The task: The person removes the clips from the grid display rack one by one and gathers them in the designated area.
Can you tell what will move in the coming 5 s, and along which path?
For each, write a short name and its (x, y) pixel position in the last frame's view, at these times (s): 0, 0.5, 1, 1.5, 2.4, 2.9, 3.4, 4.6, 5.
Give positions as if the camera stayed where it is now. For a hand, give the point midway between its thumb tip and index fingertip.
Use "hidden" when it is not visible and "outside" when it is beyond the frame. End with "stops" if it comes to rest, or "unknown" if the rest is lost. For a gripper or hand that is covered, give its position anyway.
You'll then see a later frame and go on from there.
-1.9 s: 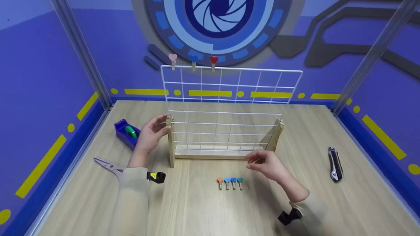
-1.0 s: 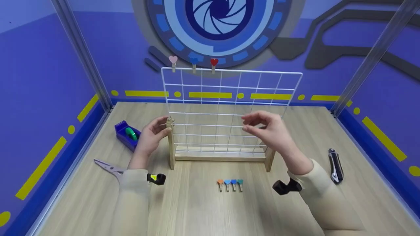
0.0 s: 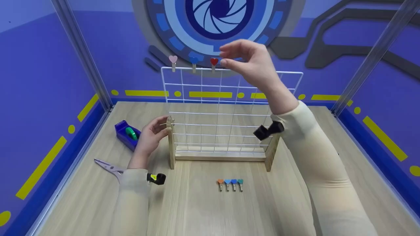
red heart clip: (214, 64) (214, 64) (214, 64) (215, 62) (226, 105) (231, 129) (233, 154) (223, 197) (221, 199)
right hand: (223, 59) (213, 62) (214, 66) (217, 61) (226, 107) (231, 132) (233, 157) (223, 198) (222, 200)

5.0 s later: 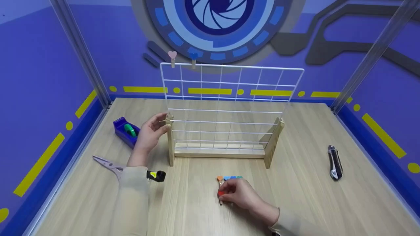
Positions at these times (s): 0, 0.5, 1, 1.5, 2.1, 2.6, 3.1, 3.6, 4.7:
right hand: (221, 197) (221, 198) (226, 193) (228, 176) (224, 146) (218, 101) (205, 57) (195, 59) (199, 57)

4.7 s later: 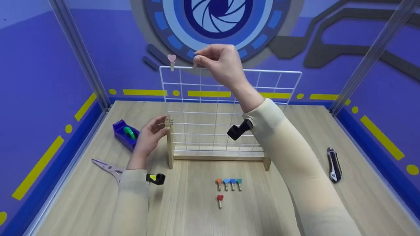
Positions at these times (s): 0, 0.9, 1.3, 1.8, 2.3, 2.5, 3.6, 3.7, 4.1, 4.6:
blue heart clip: (196, 61) (216, 102) (225, 123) (231, 146) (234, 166) (233, 176) (227, 200) stops
right hand: (198, 61) (217, 103) (226, 123) (232, 147) (235, 167) (234, 177) (228, 200) (228, 201) (228, 200) (232, 196)

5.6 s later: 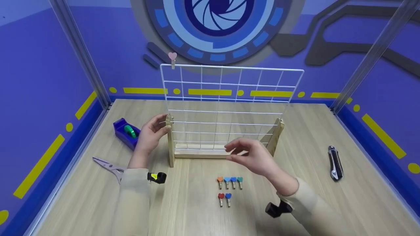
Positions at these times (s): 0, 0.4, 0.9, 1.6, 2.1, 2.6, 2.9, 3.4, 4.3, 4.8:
pink heart clip: (173, 58) (173, 58) (173, 58) (173, 58) (172, 59) (172, 60) (172, 58) (181, 61) (218, 128) (227, 147)
right hand: (228, 155) (219, 127) (205, 88) (179, 56) (173, 62) (173, 61) (174, 59) (183, 62) (217, 130) (227, 149)

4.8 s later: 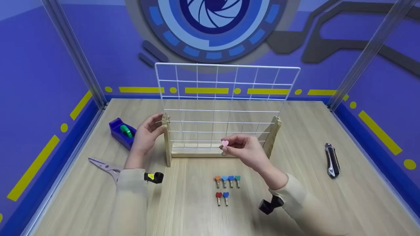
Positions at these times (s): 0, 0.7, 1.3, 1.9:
pink heart clip: (224, 146) (228, 154) (233, 167) (235, 188)
right hand: (224, 148) (228, 157) (234, 168) (236, 188)

